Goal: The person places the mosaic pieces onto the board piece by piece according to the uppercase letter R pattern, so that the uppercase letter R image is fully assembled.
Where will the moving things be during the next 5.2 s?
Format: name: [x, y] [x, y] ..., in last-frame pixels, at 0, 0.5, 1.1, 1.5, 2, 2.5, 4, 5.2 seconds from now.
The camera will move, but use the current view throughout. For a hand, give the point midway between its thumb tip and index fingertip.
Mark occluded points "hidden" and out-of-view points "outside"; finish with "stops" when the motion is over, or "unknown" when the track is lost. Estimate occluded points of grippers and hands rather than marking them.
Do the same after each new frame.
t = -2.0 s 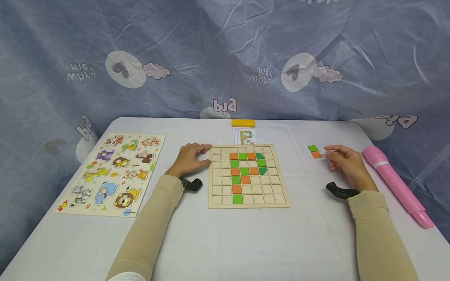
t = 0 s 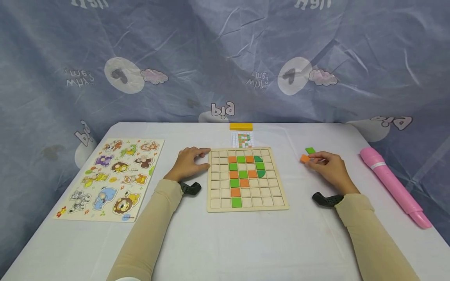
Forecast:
orange square mosaic tile: [304, 159] [287, 172] [272, 191] [269, 199] stops
right hand: [314, 161] [297, 174] [281, 193] [279, 201] [277, 203] [280, 187] [322, 148] [319, 153]

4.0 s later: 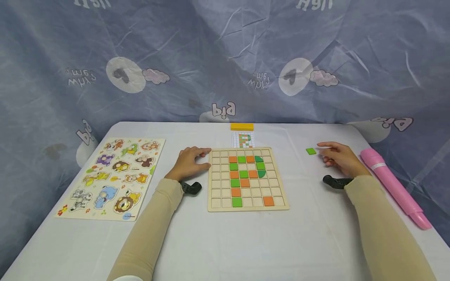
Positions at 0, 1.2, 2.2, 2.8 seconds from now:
green square mosaic tile: [311, 151] [311, 152] [281, 166] [266, 180]
right hand: [322, 149] [320, 154] [291, 168] [276, 182]

